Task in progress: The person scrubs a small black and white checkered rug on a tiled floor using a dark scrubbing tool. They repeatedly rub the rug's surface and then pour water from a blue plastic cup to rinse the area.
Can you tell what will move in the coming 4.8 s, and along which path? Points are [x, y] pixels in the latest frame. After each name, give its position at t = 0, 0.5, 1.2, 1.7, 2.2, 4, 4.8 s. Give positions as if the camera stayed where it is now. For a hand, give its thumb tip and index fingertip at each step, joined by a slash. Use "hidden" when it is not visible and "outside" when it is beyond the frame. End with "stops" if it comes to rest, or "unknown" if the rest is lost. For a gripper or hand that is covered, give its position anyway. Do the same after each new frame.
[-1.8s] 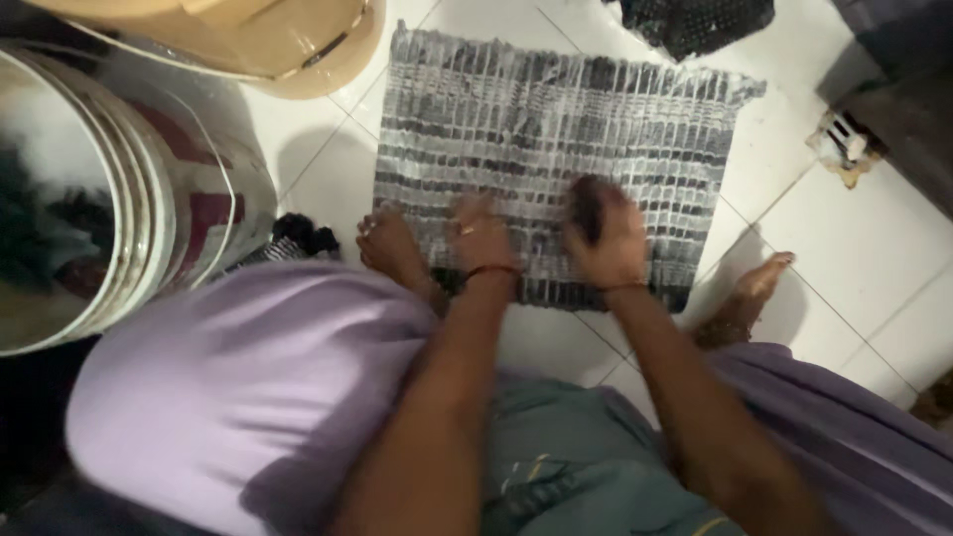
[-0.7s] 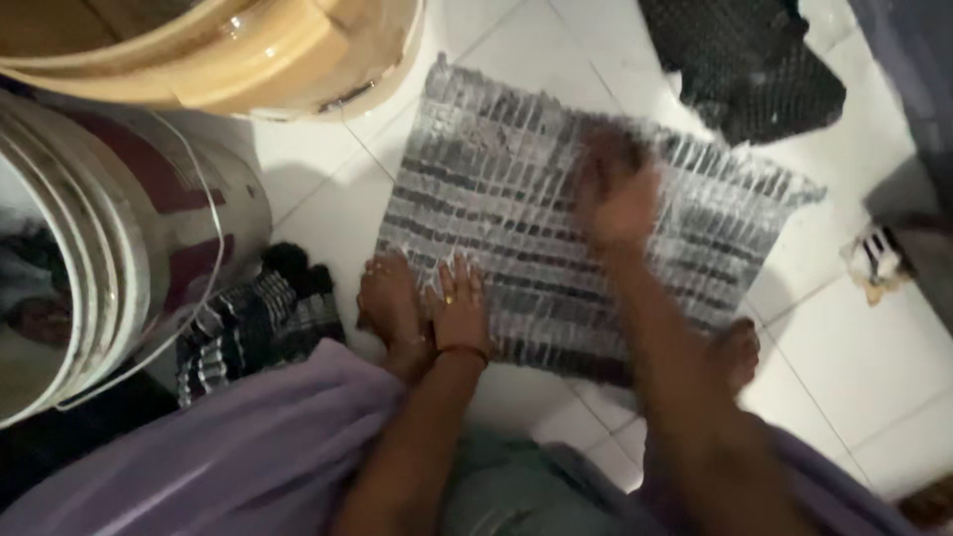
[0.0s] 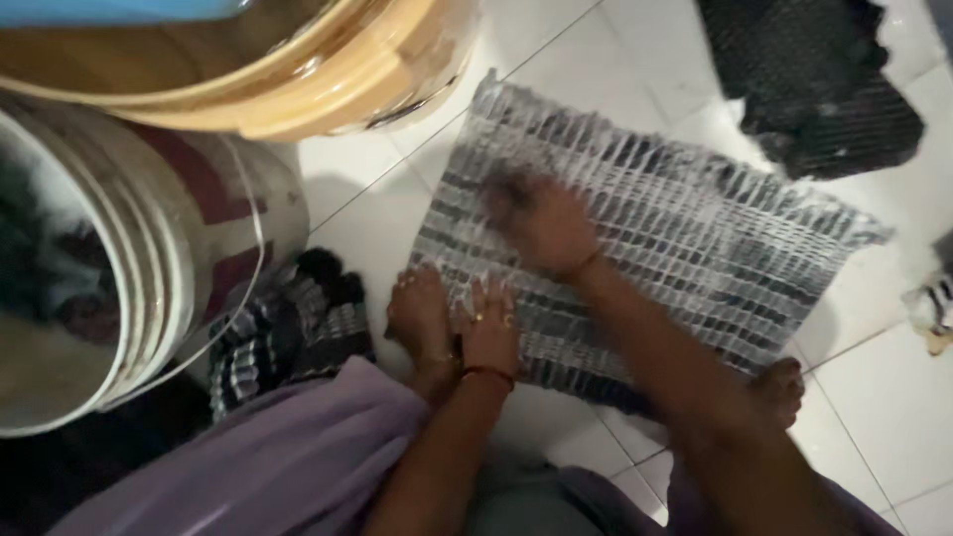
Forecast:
dark scrub brush with orange trim: [512, 197] [466, 155] [465, 164] [555, 186] [592, 262] [773, 313] [644, 214]
left hand: [509, 347]/[503, 291] [495, 338]/[497, 290] [504, 332]/[500, 293] [507, 324]/[502, 280] [512, 338]/[504, 294] [570, 482]/[565, 374] [605, 478]/[612, 371]
right hand: [494, 222]/[491, 189] [447, 190]/[444, 162] [460, 205]/[446, 160] [549, 219]/[563, 181] [579, 282]/[591, 252] [719, 312]/[766, 288] [631, 236]/[656, 212]

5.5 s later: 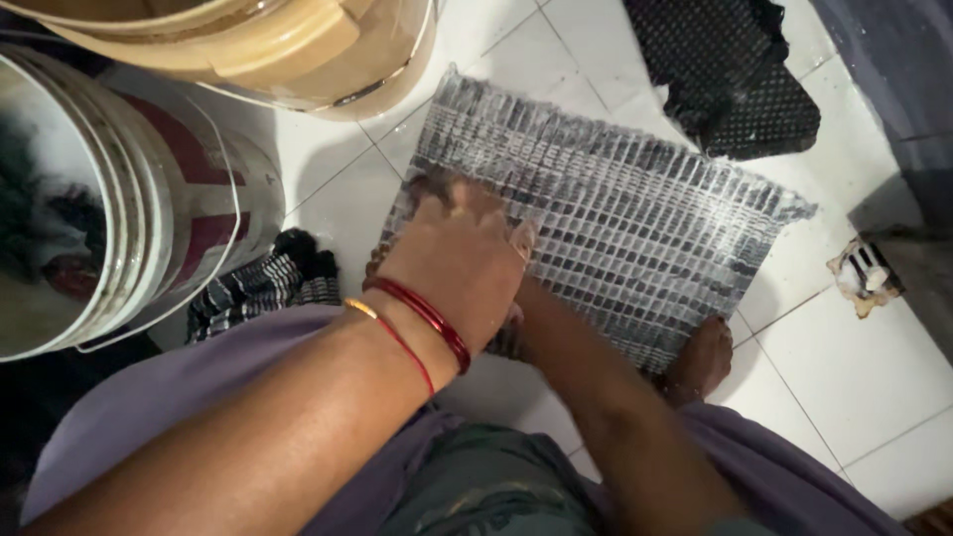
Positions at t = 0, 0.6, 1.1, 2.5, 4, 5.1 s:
dark scrub brush with orange trim: [429, 194] [505, 219] [566, 240] hidden [708, 319] [687, 366]
left hand: [515, 300]/[517, 232] [511, 288]/[522, 212] [518, 262]/[524, 222] [515, 294]/[508, 249] [539, 293]/[543, 272] [583, 331]/[592, 298]
right hand: [513, 182]/[528, 154] [468, 233]/[479, 203] [562, 250]/[588, 231] [517, 286]/[520, 249] [676, 303]/[699, 294] [646, 357]/[675, 338]

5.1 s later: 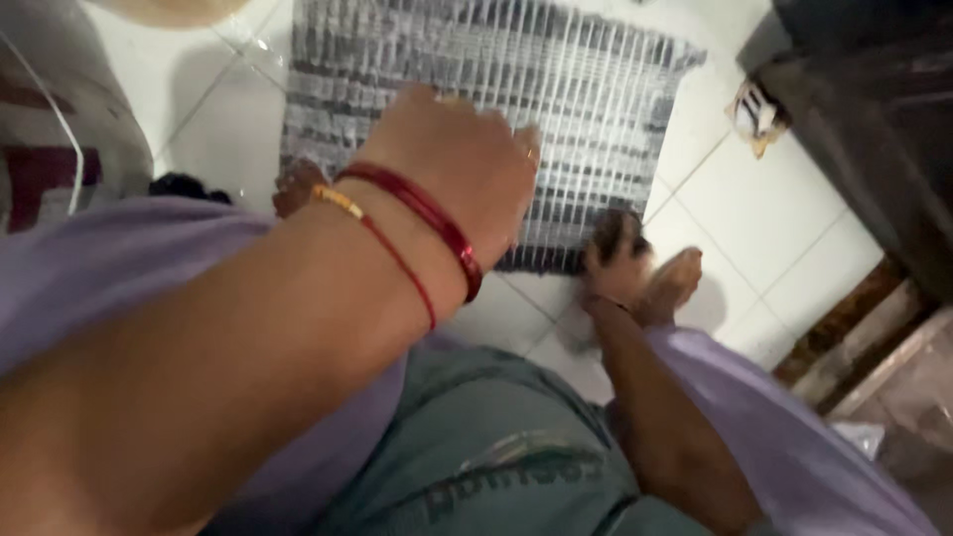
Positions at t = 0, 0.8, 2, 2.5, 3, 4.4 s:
dark scrub brush with orange trim: [612, 237] hidden [472, 137] [477, 105] [483, 73] [292, 58]
left hand: [506, 179]/[512, 145] [495, 206]/[501, 131] [467, 194]/[477, 104] [474, 167]/[483, 96] [465, 161]/[477, 110] [397, 187]/[381, 194]
right hand: [573, 237]/[598, 212] [480, 222]/[486, 198] [471, 144]/[482, 119] [408, 150]/[412, 141] [487, 83]/[521, 54] [306, 73]/[281, 11]

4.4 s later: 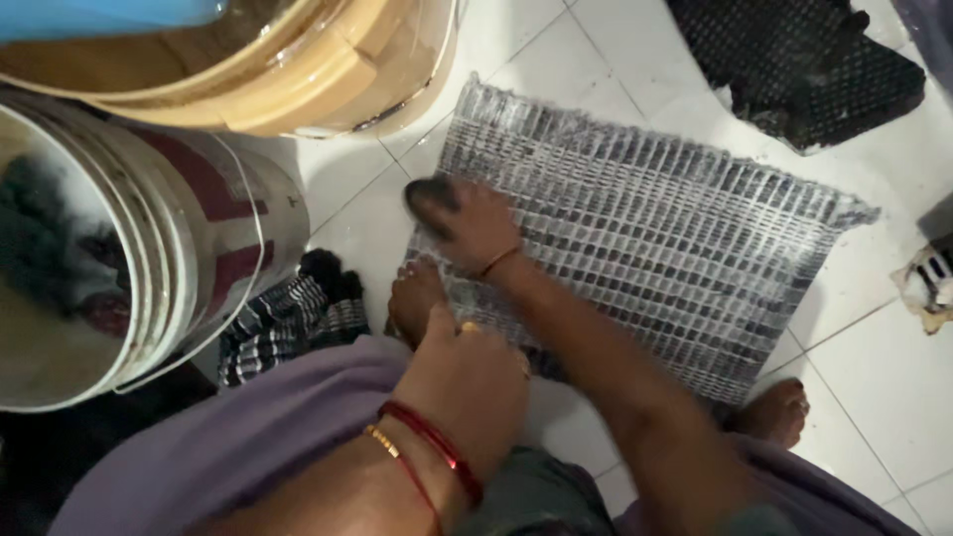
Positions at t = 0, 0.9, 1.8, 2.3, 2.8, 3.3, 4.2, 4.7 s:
dark scrub brush with orange trim: [430, 205] [549, 245] [575, 255] [575, 255] [575, 255] [582, 247] [595, 234] [772, 303]
blue plastic mug: [104, 15] [104, 15] outside outside [572, 225] [643, 281] [445, 281] [520, 262]
left hand: [507, 387]/[492, 383] [507, 409]/[518, 366] [401, 289]/[384, 226] [379, 250]/[348, 196] [466, 258]/[473, 227] [548, 302]/[518, 248] [482, 309]/[445, 280] [551, 288]/[505, 260]
right hand: [441, 233]/[430, 190] [192, 104]/outside outside outside [658, 282]/[661, 189] [733, 334]/[737, 258] [571, 265]/[606, 219] [717, 301]/[759, 299]

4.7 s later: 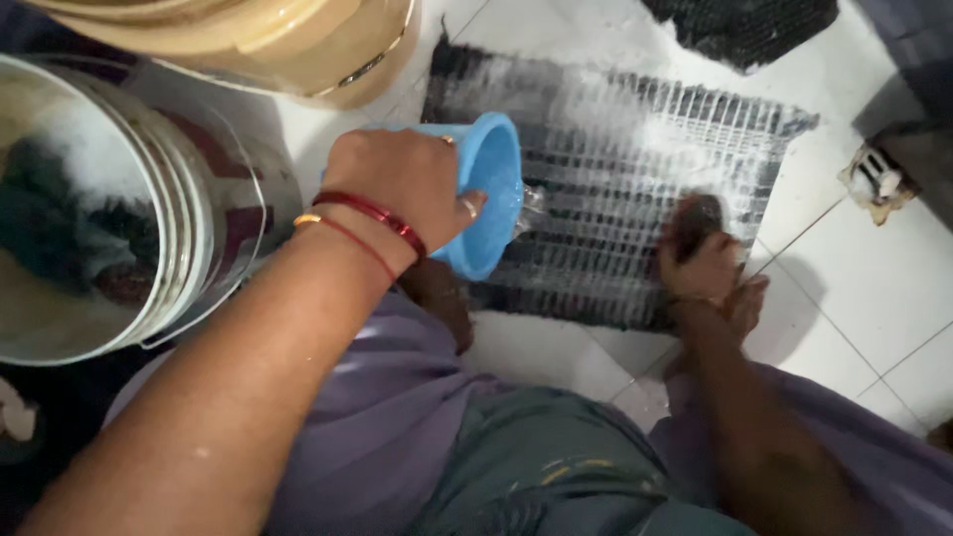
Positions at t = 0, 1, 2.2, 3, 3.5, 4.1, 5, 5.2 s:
dark scrub brush with orange trim: [694, 228] hidden hidden [708, 279] [657, 287] [639, 232] [813, 145] [767, 156]
blue plastic mug: [454, 194] [478, 144] [488, 141] [493, 194] [521, 153] [551, 151] [529, 148] [536, 158]
left hand: [476, 202]/[434, 183] [538, 171]/[481, 153] [540, 172]/[478, 158] [567, 248]/[552, 258] [606, 239]/[556, 202] [607, 233]/[544, 190] [600, 230]/[541, 201] [602, 240]/[547, 211]
right hand: [652, 238]/[689, 233] [511, 241]/[513, 213] [539, 205]/[555, 188] [671, 286]/[707, 275] [633, 301]/[652, 285] [612, 247]/[619, 233] [744, 156]/[776, 158] [548, 189]/[560, 172]

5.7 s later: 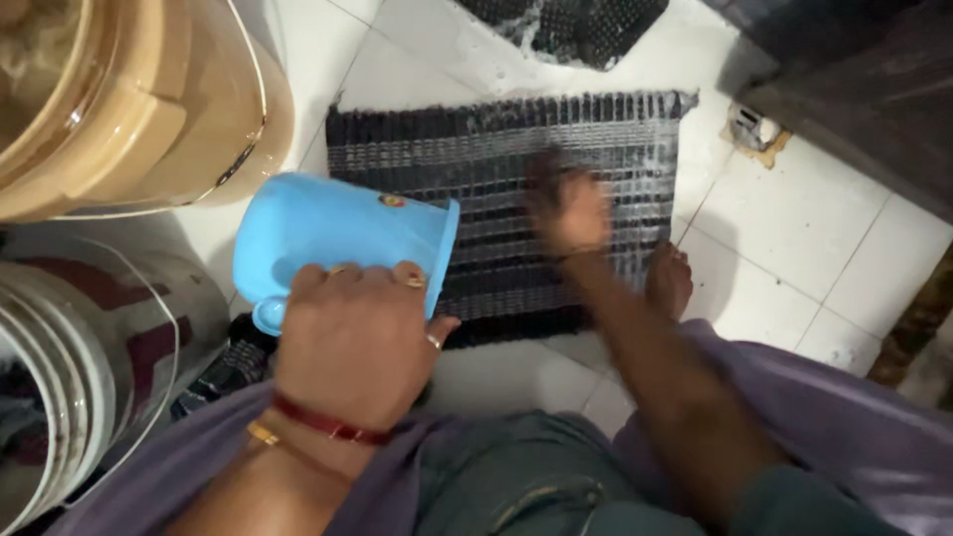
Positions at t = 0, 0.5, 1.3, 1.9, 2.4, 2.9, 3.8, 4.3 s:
dark scrub brush with orange trim: [546, 182] [614, 249] [611, 273] [518, 265] [478, 282] [428, 284] [633, 274] [568, 248]
blue plastic mug: [345, 250] [130, 167] outside outside [182, 351] [208, 350] [259, 261] [301, 215]
left hand: [448, 329]/[406, 304] [285, 321]/[267, 310] [34, 153]/outside outside [125, 332]/[85, 313] [290, 328]/[272, 314] [356, 262]/[337, 248] [406, 234]/[389, 224]
right hand: [540, 204]/[564, 187] [591, 274]/[630, 242] [586, 289]/[632, 265] [502, 270]/[532, 249] [470, 273]/[479, 265] [415, 278]/[438, 259] [596, 287]/[636, 269] [543, 265]/[571, 243]

